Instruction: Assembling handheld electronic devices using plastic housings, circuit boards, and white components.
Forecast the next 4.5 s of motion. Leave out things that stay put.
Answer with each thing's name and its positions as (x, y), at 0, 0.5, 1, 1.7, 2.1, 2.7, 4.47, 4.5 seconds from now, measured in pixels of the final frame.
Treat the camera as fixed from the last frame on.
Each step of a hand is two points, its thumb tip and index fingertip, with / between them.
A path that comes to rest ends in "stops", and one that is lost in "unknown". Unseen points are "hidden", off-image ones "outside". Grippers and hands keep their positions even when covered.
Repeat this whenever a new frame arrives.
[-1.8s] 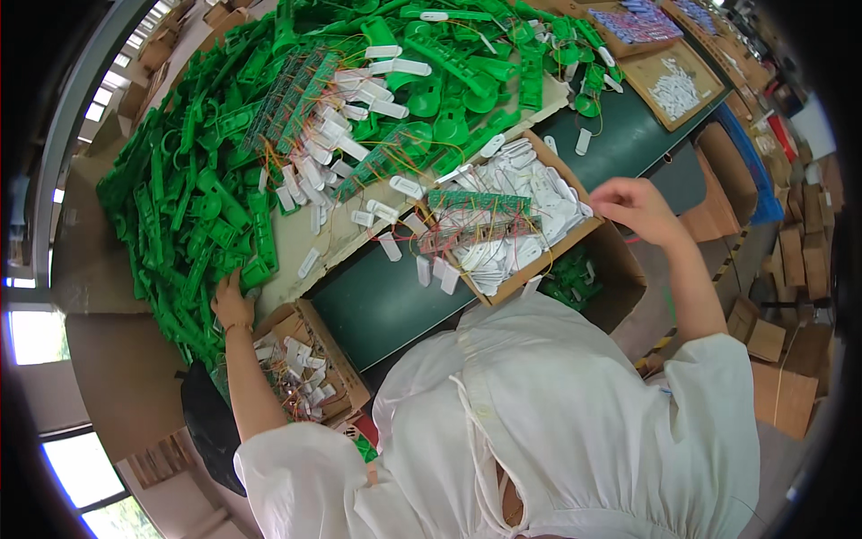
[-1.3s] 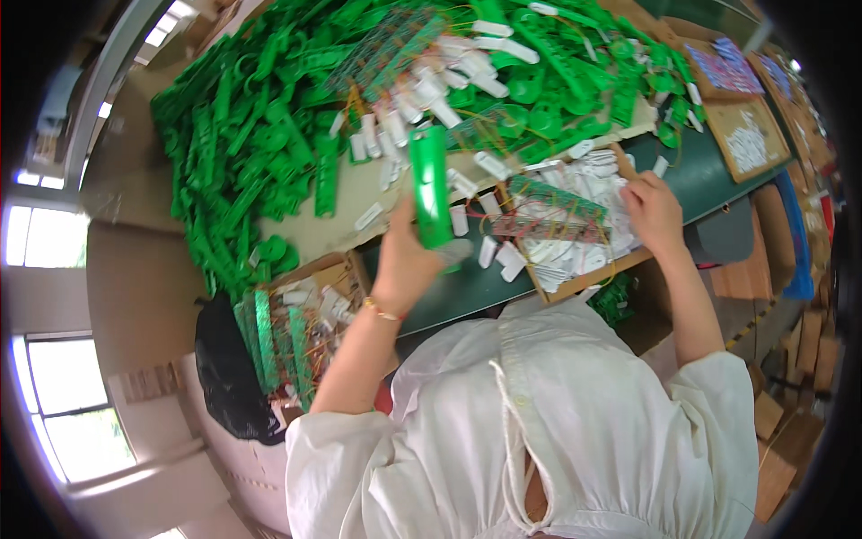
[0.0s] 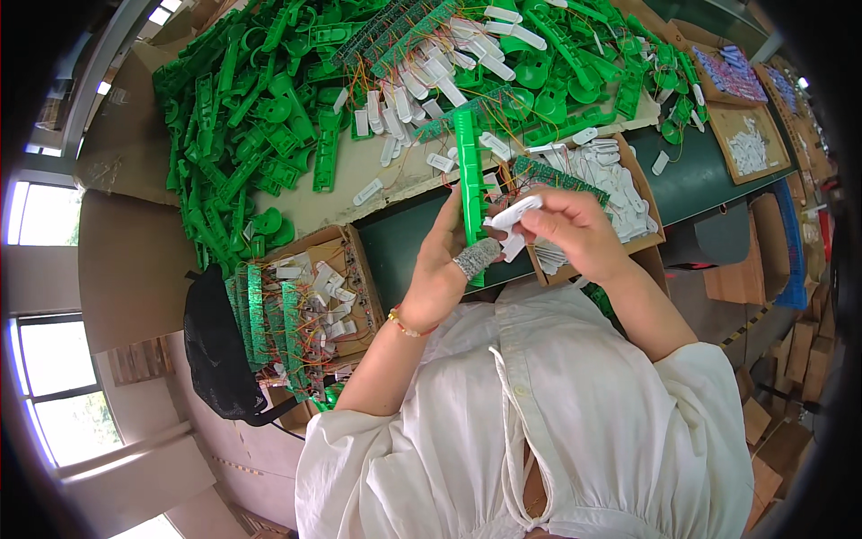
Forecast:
green plastic housing: (470, 193) (471, 196) (479, 200) (420, 196) (408, 200) (402, 190) (369, 169) (368, 167)
white oval switch piece: (516, 213) (512, 228) (510, 221) (418, 210) (399, 214) (395, 218) hidden hidden
green circuit board strip with wires: (560, 181) (560, 181) (560, 181) (548, 174) (558, 181) (547, 181) (509, 89) (507, 93)
left hand: (497, 241)/(483, 185) (503, 249)/(475, 183) (507, 260)/(478, 184) (438, 216)/(442, 200) (417, 213)/(425, 192) (429, 214)/(426, 184) (356, 185)/(374, 167) (355, 185)/(375, 166)
right hand: (523, 216)/(510, 223) (527, 227)/(533, 221) (513, 223)/(513, 229) (555, 191)/(559, 190) (600, 160)/(596, 152) (574, 192)/(581, 182) (545, 123)/(566, 59) (543, 138)/(563, 69)

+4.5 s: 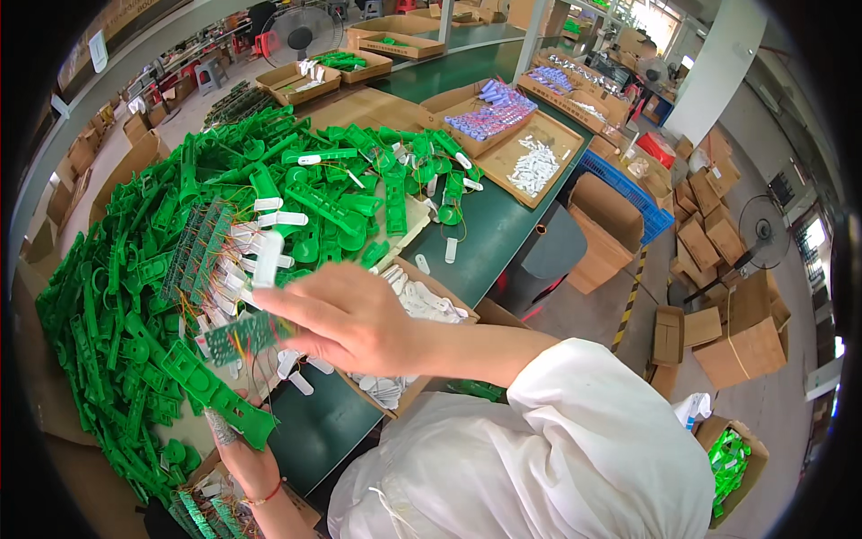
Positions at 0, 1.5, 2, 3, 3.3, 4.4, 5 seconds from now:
green plastic housing: (218, 393) (276, 395) (283, 399) (288, 390) (283, 387) (298, 368) (312, 358)
white oval switch piece: hidden (277, 425) (283, 425) hidden hidden (294, 403) (312, 391)
green circuit board strip with wires: (249, 336) (313, 421) (316, 420) (320, 398) (314, 397) (370, 306) (370, 306)
small wired circuit board: hidden hidden hidden hidden hidden (309, 407) (325, 400)
left hand: (215, 412)/(223, 390) (244, 429)/(275, 381) (252, 428)/(282, 381) (293, 402)/(294, 385) (293, 399)/(288, 381) (311, 415)/(278, 380) (301, 397)/(283, 371)
right hand: (293, 345)/(269, 302) (342, 416)/(318, 405) (346, 413)/(322, 402) (336, 402)/(315, 389) (328, 401)/(311, 389) (308, 404)/(294, 384) (332, 391)/(313, 375)

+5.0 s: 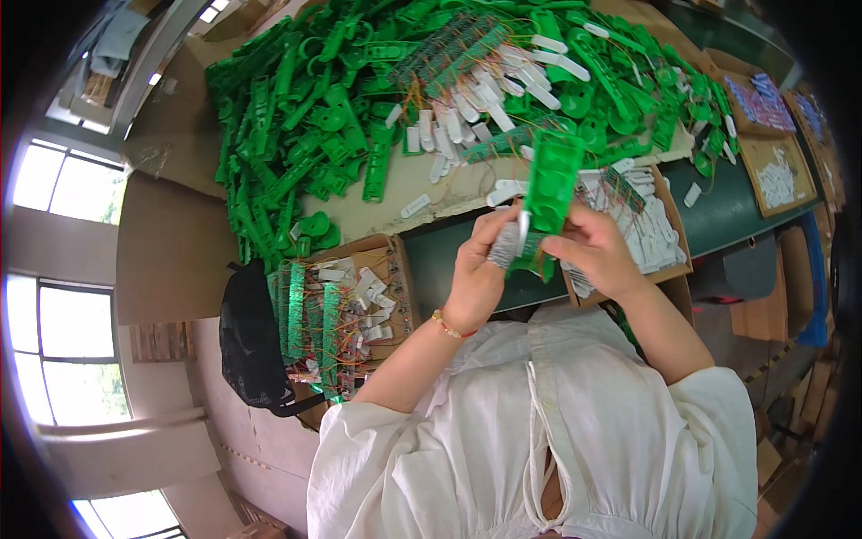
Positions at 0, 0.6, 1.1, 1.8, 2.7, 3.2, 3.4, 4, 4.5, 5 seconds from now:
green plastic housing: (377, 162) (373, 165) (454, 200) (467, 260) (478, 226) (498, 228) (498, 236) (509, 228) (523, 231) (505, 217)
white oval switch piece: hidden hidden hidden (660, 224) (589, 248) (564, 258) (562, 262) (568, 258) (560, 258) (550, 252)
left hand: (508, 231)/(505, 196) (369, 202)/(358, 188) (451, 241)/(458, 228) (427, 253)/(443, 224) (444, 225)/(506, 222) (458, 227)/(520, 226) (454, 237)/(519, 236) (479, 239)/(523, 224) (511, 259)/(518, 229) (531, 275)/(511, 219)
right hand: (552, 242)/(538, 216) (687, 284)/(682, 265) (647, 243)/(648, 232) (660, 226)/(660, 221) (597, 241)/(577, 232) (573, 254)/(564, 239) (572, 261)/(564, 244) (576, 258)/(566, 232) (564, 261)/(564, 248) (557, 253)/(555, 242)

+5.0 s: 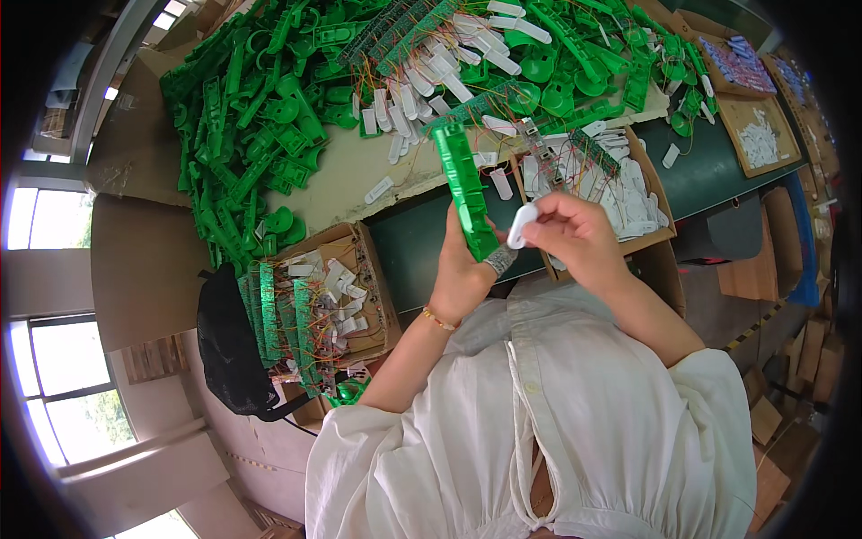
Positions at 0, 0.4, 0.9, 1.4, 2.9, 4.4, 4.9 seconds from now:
green plastic housing: (466, 193) (505, 197) (453, 182) (438, 161) (461, 180) (468, 165) (490, 154)
white oval switch piece: (521, 225) (510, 239) (451, 225) (451, 224) hidden (457, 215) (471, 198)
green circuit board strip with wires: (594, 152) (594, 152) (594, 152) (534, 192) (471, 222) (579, 172) (579, 172)
small wired circuit board: hidden hidden hidden hidden hidden (483, 219) (494, 205)
left hand: (504, 251)/(478, 193) (519, 267)/(498, 199) (486, 223)/(475, 191) (505, 200)/(484, 173) (418, 194)/(464, 164) (486, 220)/(475, 177) (492, 218)/(486, 166)
right hand: (529, 226)/(526, 215) (510, 236)/(520, 238) (591, 157)/(597, 144) (544, 205)/(546, 185) (498, 229)/(491, 213) (499, 228)/(480, 192) (505, 206)/(494, 183)

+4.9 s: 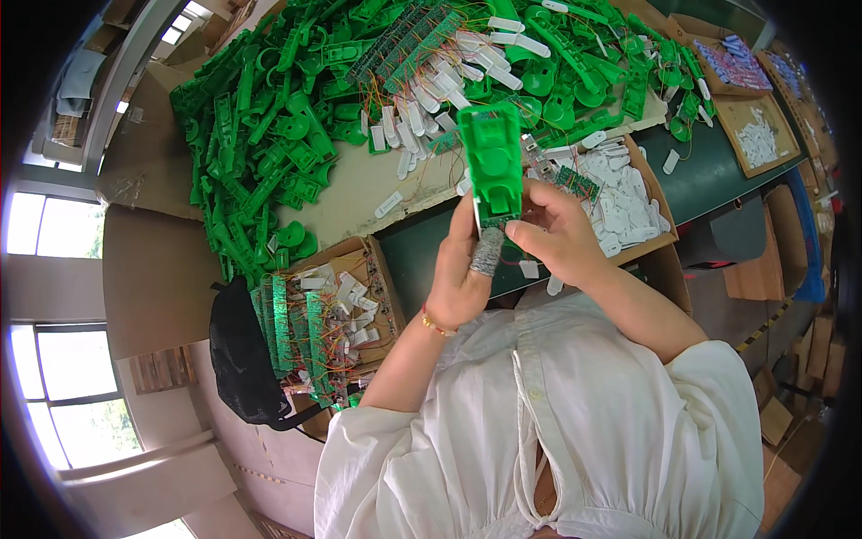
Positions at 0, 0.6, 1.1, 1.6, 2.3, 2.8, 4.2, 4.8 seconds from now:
green plastic housing: (494, 172) (496, 180) (487, 195) (508, 187) (531, 216) (639, 220) hidden hidden
green plastic housing: hidden hidden hidden hidden hidden hidden (361, 188) (454, 186)
white oval switch piece: (477, 216) (477, 214) (498, 219) (521, 224) hidden hidden hidden hidden
small wired circuit board: (500, 222) (501, 231) (487, 241) hidden hidden hidden hidden hidden
left hand: (497, 235)/(491, 184) (495, 232)/(492, 190) (463, 222)/(491, 199) (524, 249)/(485, 186) (462, 242)/(431, 199) (294, 240)/(276, 232) (354, 206)/(364, 189) (482, 260)/(446, 188)
right hand: (510, 223)/(499, 200) (503, 227)/(497, 211) (505, 235)/(495, 222) (512, 208)/(489, 193) (522, 189)/(481, 201) (648, 190)/(594, 218) (633, 212)/(637, 203) (621, 184)/(610, 192)

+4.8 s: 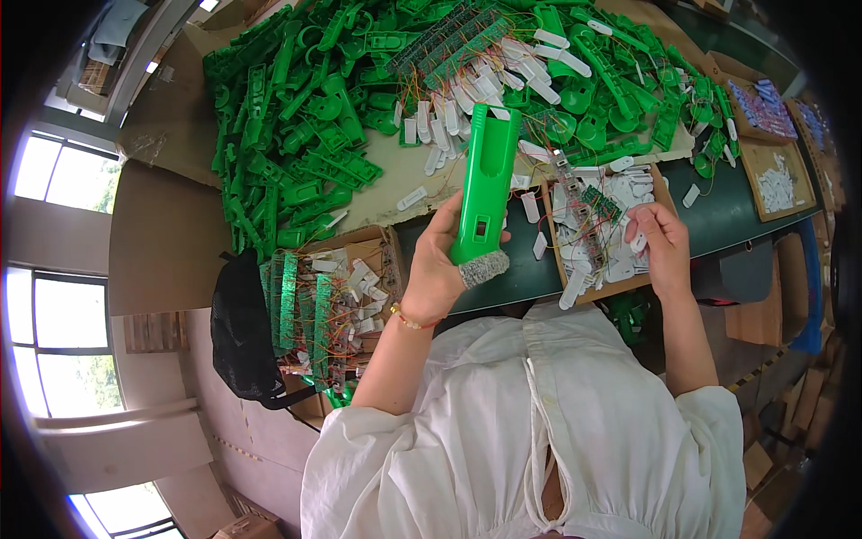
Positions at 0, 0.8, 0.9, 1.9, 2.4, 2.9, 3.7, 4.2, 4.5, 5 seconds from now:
green plastic housing: (486, 185) (523, 219) (522, 221) (520, 235) (535, 230) (523, 235) (466, 222) (443, 226) (441, 227) (447, 221)
white oval switch piece: (638, 241) (546, 262) (547, 263) (539, 262) (533, 272) (534, 275) hidden hidden hidden hidden
left hand: (505, 259)/(477, 186) (534, 302)/(526, 224) (540, 301)/(526, 224) (553, 290)/(533, 225) (547, 291)/(521, 215) (551, 303)/(526, 221) (457, 235)/(491, 203) (445, 235)/(479, 217) stops
right hand: (643, 207)/(630, 213) (555, 250)/(544, 234) (554, 251)/(544, 236) (548, 256)/(541, 235) (537, 266)/(555, 223) (538, 269)/(557, 222) (591, 204)/(597, 172) (567, 223)/(576, 203) (598, 203)/(606, 192) (603, 204)/(610, 192)

